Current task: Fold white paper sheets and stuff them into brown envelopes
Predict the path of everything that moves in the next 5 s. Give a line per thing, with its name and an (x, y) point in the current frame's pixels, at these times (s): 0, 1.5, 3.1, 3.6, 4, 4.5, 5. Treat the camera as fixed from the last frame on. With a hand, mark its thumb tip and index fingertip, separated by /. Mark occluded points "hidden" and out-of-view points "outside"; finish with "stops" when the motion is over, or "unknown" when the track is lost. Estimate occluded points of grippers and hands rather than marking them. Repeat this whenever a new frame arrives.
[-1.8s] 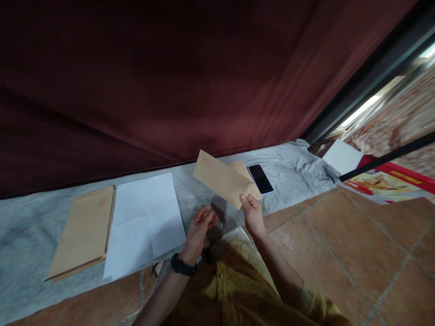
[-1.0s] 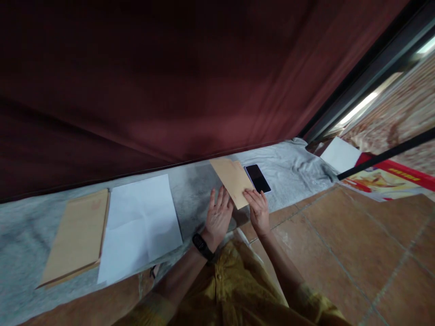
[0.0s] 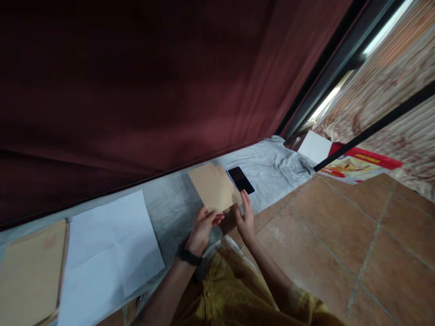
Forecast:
brown envelope: (213, 187) (223, 187) stops
white paper sheet: (110, 255) (110, 255) (110, 255) (110, 255) (111, 252) (147, 230) (181, 220)
right hand: (237, 206)/(240, 192) (239, 201)/(243, 206) (236, 203)/(239, 210) (178, 234)/(178, 235) (159, 248)/(157, 249) (184, 231)/(186, 233) (214, 223)/(218, 225)

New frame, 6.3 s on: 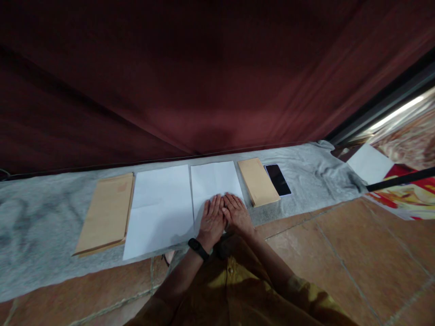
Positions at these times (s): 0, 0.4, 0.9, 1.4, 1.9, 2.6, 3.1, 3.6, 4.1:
left hand: (224, 215)/(224, 199) (223, 215)/(219, 200) (216, 214)/(210, 199) (218, 210)/(219, 197) (219, 210)/(217, 196) (215, 211)/(207, 198) stops
right hand: (224, 209)/(223, 197) (228, 209)/(227, 197) (229, 209)/(228, 197) (223, 205)/(220, 194) (227, 205)/(225, 194) (231, 206)/(230, 194) (246, 218)/(243, 206) (250, 219)/(247, 210) (248, 222)/(247, 212)

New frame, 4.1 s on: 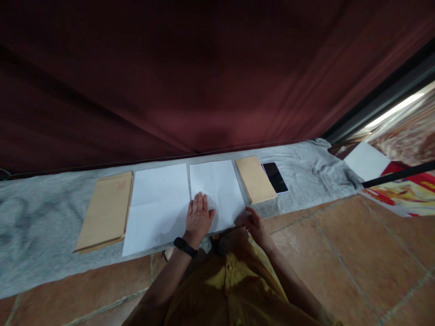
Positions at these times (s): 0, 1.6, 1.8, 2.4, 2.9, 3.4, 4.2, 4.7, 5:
white paper sheet: (216, 194) (218, 203) (218, 202) (216, 196) (215, 190) (214, 184) stops
left hand: (212, 210)/(206, 196) (195, 231)/(203, 211) (197, 228)/(201, 209) (193, 212)/(196, 202) (196, 203)/(194, 197) (196, 200)/(190, 190) (196, 199)/(190, 190) (196, 199)/(194, 192) (197, 200)/(196, 192)
right hand: (245, 219)/(244, 210) (258, 214)/(248, 210) (263, 203)/(251, 202) (249, 204)/(247, 197) (239, 201)/(237, 198) (238, 196)/(239, 197) (235, 197)/(240, 190) (218, 209)/(215, 197) (217, 211)/(214, 199)

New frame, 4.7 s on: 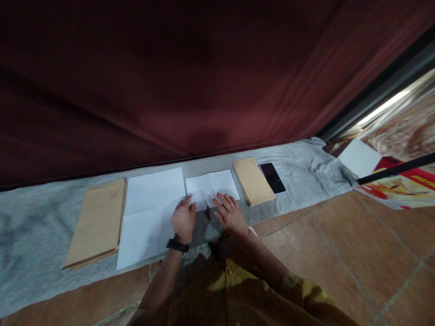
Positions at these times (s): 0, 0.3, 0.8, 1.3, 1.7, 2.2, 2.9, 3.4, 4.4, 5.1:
left hand: (193, 204)/(191, 196) (194, 205)/(193, 197) (218, 219)/(215, 205) (215, 224)/(205, 208) (212, 223)/(199, 210) (212, 223)/(200, 210) (214, 222)/(207, 207) (216, 222)/(207, 208) (224, 215)/(219, 201) (220, 195)/(214, 183)
right hand: (216, 213)/(213, 201) (215, 216)/(212, 203) (218, 215)/(213, 203) (223, 214)/(220, 202) (229, 214)/(229, 200) (231, 215)/(234, 200) (222, 216)/(221, 203) (225, 214)/(224, 202) (230, 214)/(232, 200) (230, 213)/(231, 200)

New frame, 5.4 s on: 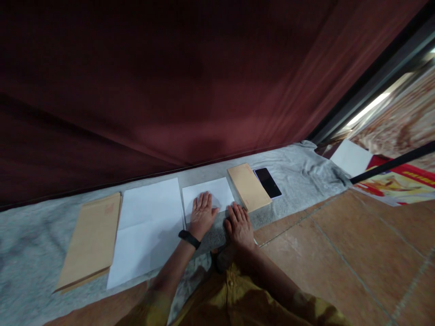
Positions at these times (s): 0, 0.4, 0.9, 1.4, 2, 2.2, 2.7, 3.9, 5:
white paper sheet: (209, 197) (209, 197) (209, 197) (209, 197) (208, 198) (207, 198) (208, 198) (213, 210) (212, 211)
left hand: (217, 208)/(211, 196) (215, 235)/(211, 217) (209, 233)/(203, 219) (195, 226)/(197, 214) (195, 225)/(203, 214) (195, 224)/(203, 213) (198, 222)/(202, 220) (196, 218)/(184, 208) (218, 224)/(216, 210)
right hand: (228, 221)/(228, 207) (228, 221)/(227, 208) (222, 223)/(218, 212) (222, 223)/(219, 211) (215, 219)/(211, 207) stops

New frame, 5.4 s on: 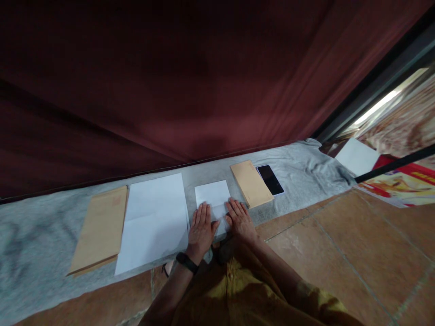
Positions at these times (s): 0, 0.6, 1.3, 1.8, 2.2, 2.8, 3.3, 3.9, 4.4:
left hand: (217, 222)/(210, 207) (217, 233)/(210, 215) (216, 232)/(216, 219) (212, 230)/(213, 220) (205, 232)/(212, 220) (196, 229)/(205, 215) (198, 231)/(207, 217) (205, 216)/(205, 217) (205, 215)/(204, 219)
right hand: (227, 217)/(226, 204) (233, 227)/(231, 210) (234, 231)/(230, 213) (239, 227)/(231, 216) (240, 222)/(230, 211) (241, 227)/(233, 219) (241, 223)/(234, 213) (236, 210)/(233, 207) (236, 210)/(233, 209)

